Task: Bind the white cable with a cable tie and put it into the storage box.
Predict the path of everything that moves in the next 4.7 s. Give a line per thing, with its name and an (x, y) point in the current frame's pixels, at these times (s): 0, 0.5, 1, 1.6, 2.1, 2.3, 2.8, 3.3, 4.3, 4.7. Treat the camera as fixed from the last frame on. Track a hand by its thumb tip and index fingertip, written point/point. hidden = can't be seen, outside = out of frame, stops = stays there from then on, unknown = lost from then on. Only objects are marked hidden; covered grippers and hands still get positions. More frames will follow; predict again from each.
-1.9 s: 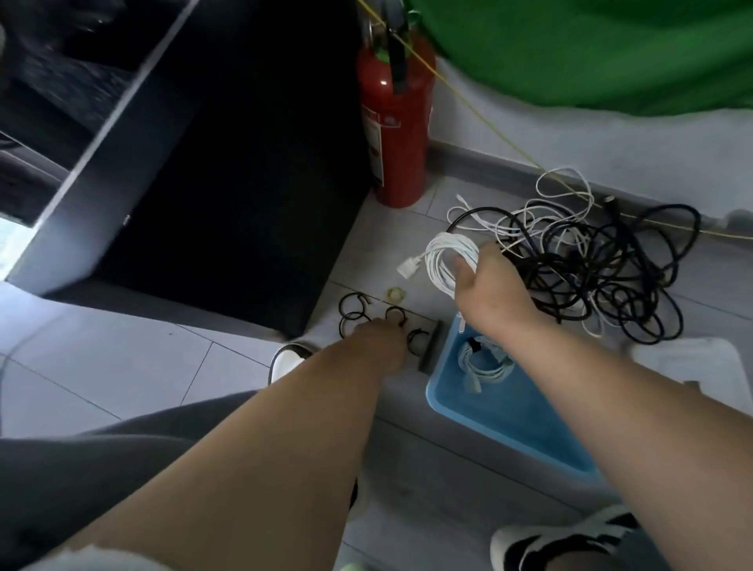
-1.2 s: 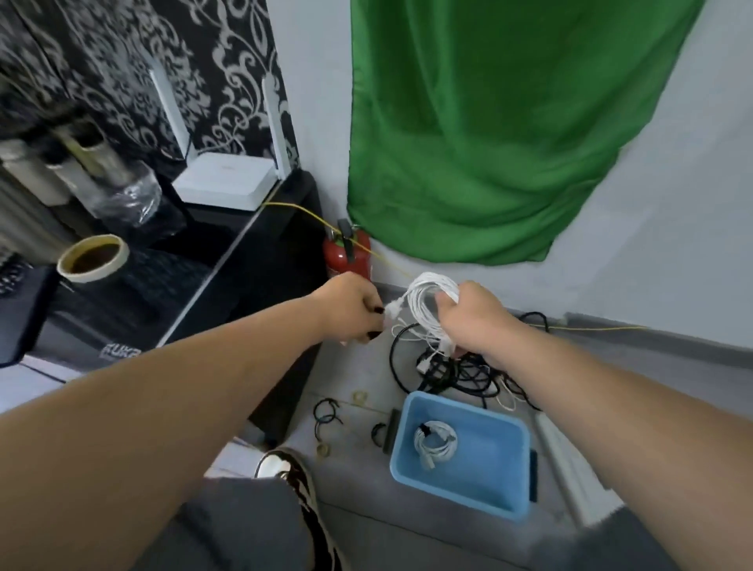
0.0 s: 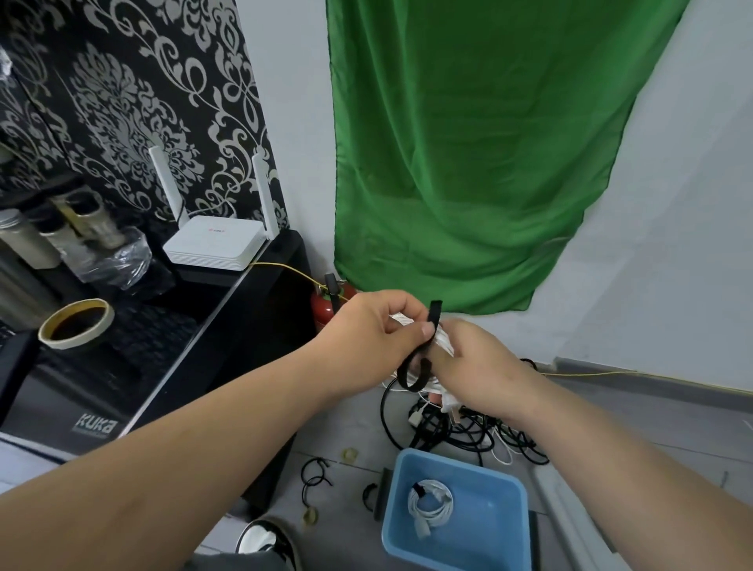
coiled white cable: (438, 351) (432, 347) (436, 359) (434, 364) (430, 370) (426, 377) (425, 371) (439, 364) (432, 362) (428, 371)
black velcro cable tie: (420, 351) (421, 352) (419, 346) (425, 360) (406, 356) (405, 363) (413, 341) (428, 336) stops
left hand: (429, 325)/(425, 333) (429, 329)/(438, 317) (423, 323)/(441, 298) (415, 328)/(439, 313) (422, 331)/(432, 326) (412, 346)/(426, 338) (409, 341)/(415, 327) (414, 337)/(430, 320) (426, 346)/(435, 323) (426, 353)/(430, 334)
right hand: (423, 336)/(426, 355) (424, 334)/(422, 340) (423, 333)/(415, 338) (421, 346)/(420, 355) (419, 354)/(415, 360) (412, 358)/(408, 357) (416, 326)/(402, 374) (420, 338)/(402, 360) (426, 311)/(427, 313) (422, 319)/(423, 325)

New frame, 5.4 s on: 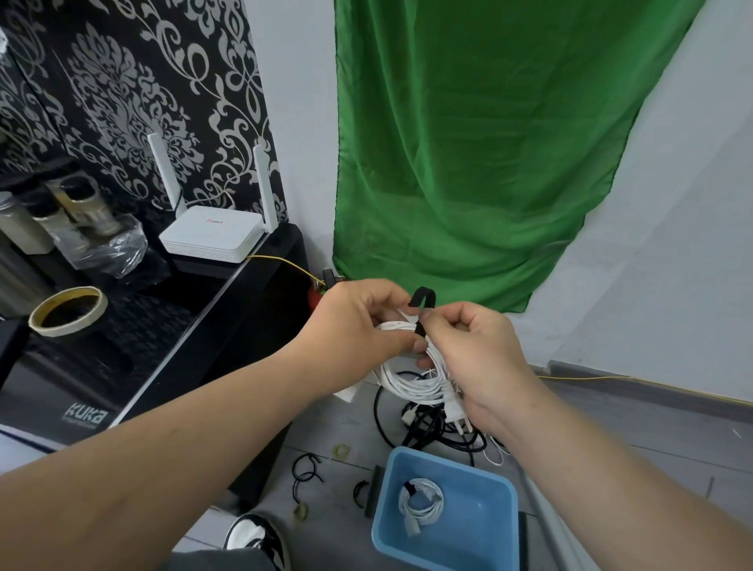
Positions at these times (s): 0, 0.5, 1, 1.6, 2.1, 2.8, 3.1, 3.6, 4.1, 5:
coiled white cable: (418, 370) (428, 368) (431, 372) (417, 363) (418, 382) (418, 395) (421, 388) (424, 385) (436, 387) (457, 502)
black velcro cable tie: (421, 313) (435, 320) (436, 323) (406, 336) (403, 357) (422, 358) (430, 348) (431, 340) (438, 346) (473, 484)
left hand: (420, 344)/(417, 323) (420, 340)/(432, 327) (421, 332)/(429, 334) (400, 325)/(403, 329) (407, 337)/(411, 342) (414, 354)/(416, 360) (419, 346)/(425, 346) (418, 348)/(421, 344) (425, 348)/(426, 351) (444, 487)/(440, 482)
right hand: (423, 315)/(420, 323) (431, 316)/(428, 318) (429, 319)/(431, 322) (432, 328)/(409, 321) (410, 355)/(415, 341) (401, 378)/(424, 349) (413, 364)/(423, 323) (415, 380)/(415, 332) (422, 363)/(430, 349) (471, 495)/(479, 500)

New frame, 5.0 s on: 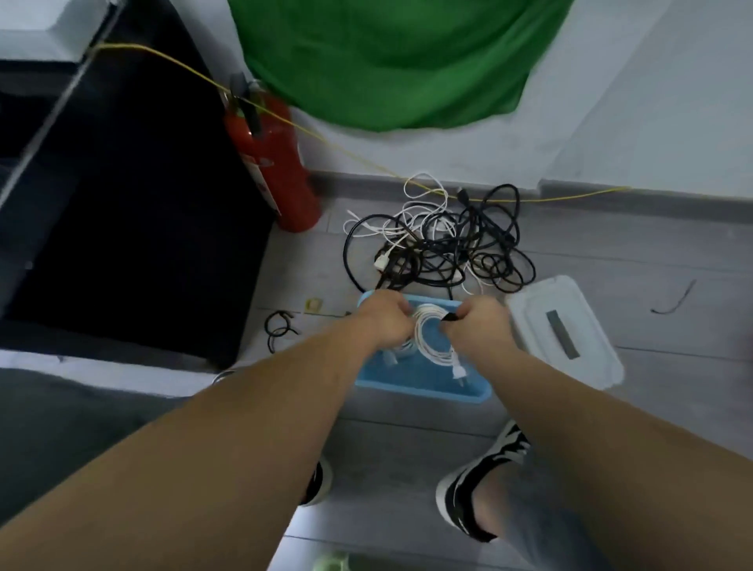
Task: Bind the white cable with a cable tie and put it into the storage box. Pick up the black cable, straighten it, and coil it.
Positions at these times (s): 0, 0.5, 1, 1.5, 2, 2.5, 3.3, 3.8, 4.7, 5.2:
coiled white cable: (433, 334) (440, 335) (450, 346) stops
black velcro cable tie: (449, 317) (458, 330) stops
thick black HDMI cable: (459, 235) (459, 235) (459, 235) (446, 235) (439, 237) (497, 110) (450, 67) (508, 62) (466, 97) outside
left hand: (416, 322)/(413, 319) (435, 351)/(438, 344) (408, 317)/(418, 307) (403, 263)/(408, 261) (399, 262)/(403, 255) (457, 173)/(418, 168) outside/(349, 43) (546, 120)/(524, 136) outside (563, 81)/(595, 48)
right hand: (446, 326)/(454, 330) (445, 335)/(459, 335) (463, 308)/(455, 315) (451, 241)/(449, 245) (446, 243)/(444, 237) (528, 58)/(532, 61) (607, 113)/(591, 122) outside/(468, 71) (527, 143)/(510, 117) outside

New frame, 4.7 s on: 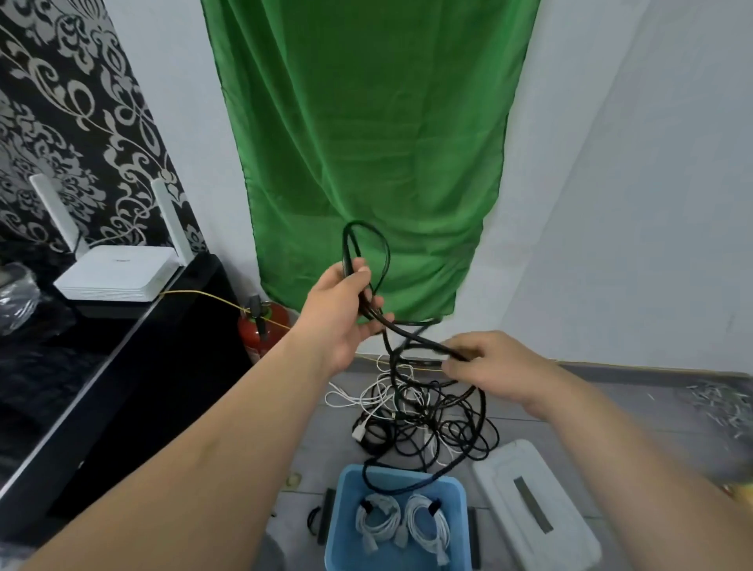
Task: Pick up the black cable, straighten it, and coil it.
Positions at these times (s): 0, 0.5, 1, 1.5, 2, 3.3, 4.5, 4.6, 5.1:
thick black HDMI cable: (402, 339) (421, 300) (450, 329) (440, 319) (401, 354) (448, 391) (440, 368) (448, 372) (416, 366)
left hand: (369, 272)/(371, 269) (445, 348)/(459, 332) (392, 355)/(424, 343) (337, 302)/(345, 327) (355, 285)/(359, 306) (402, 379)/(377, 391) (438, 386)/(409, 411) (420, 395)/(385, 409) (399, 344)/(393, 334)
right hand: (442, 366)/(431, 348) (482, 248)/(435, 273) (482, 262)/(478, 281) (537, 281)/(510, 296) (480, 319)/(491, 309) (537, 304)/(509, 306) (508, 269)/(506, 272) (492, 275)/(496, 282) (425, 373)/(430, 399)

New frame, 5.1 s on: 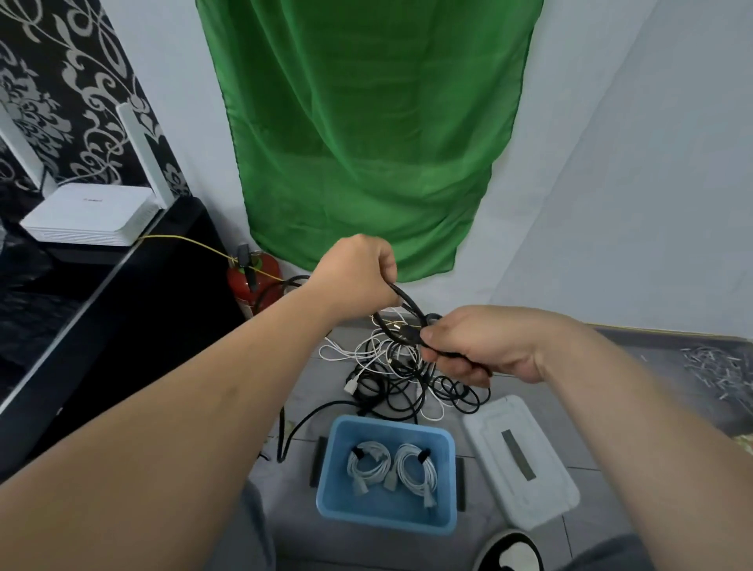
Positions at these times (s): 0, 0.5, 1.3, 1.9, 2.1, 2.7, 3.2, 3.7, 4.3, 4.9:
thick black HDMI cable: (412, 320) (466, 302) (500, 294) (452, 322) (466, 300) (494, 275) (463, 326) (458, 300) (511, 281) (473, 346)
left hand: (395, 297)/(389, 287) (428, 327)/(440, 282) (376, 310)/(350, 292) (448, 259)/(439, 283) (460, 246)/(449, 282) (465, 315)/(445, 361) (408, 324)/(402, 325) (439, 294)/(435, 283) (440, 348)/(416, 357) (377, 301)/(382, 308)
right hand: (421, 327)/(426, 354) (469, 292)/(455, 291) (551, 239)/(566, 234) (446, 303)/(448, 335) (474, 267)/(462, 270) (534, 228)/(519, 229) (466, 286)/(479, 322) (460, 290)/(448, 319) (535, 253)/(525, 245) (461, 312)/(474, 352)

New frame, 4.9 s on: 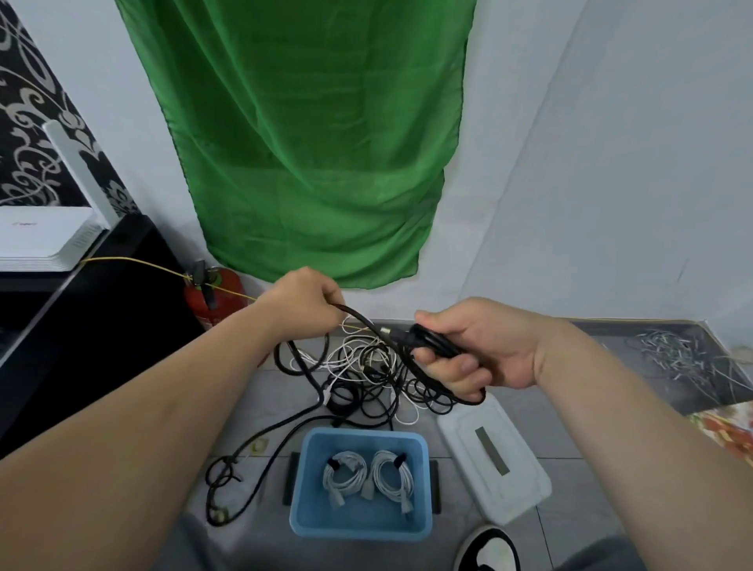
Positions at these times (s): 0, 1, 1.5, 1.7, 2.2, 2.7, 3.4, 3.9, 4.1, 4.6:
thick black HDMI cable: (429, 353) (435, 285) (422, 334) (420, 352) (421, 360) (447, 299) (434, 356) (440, 316) (450, 300) (438, 332)
left hand: (335, 313)/(340, 320) (383, 369)/(365, 374) (369, 336)/(361, 333) (369, 321)/(367, 313) (327, 258)/(341, 243) (414, 314)/(429, 330) (370, 315)/(338, 314) (415, 300)/(425, 325) (421, 339)/(424, 372) (350, 356)/(324, 354)
right hand: (414, 320)/(427, 361) (450, 241)/(433, 244) (415, 279)/(418, 322) (394, 317)/(406, 368) (406, 331)/(410, 375) (461, 269)/(442, 271) (411, 325)/(422, 373) (456, 264)/(426, 300) (485, 253)/(443, 263) (430, 278)/(436, 318)

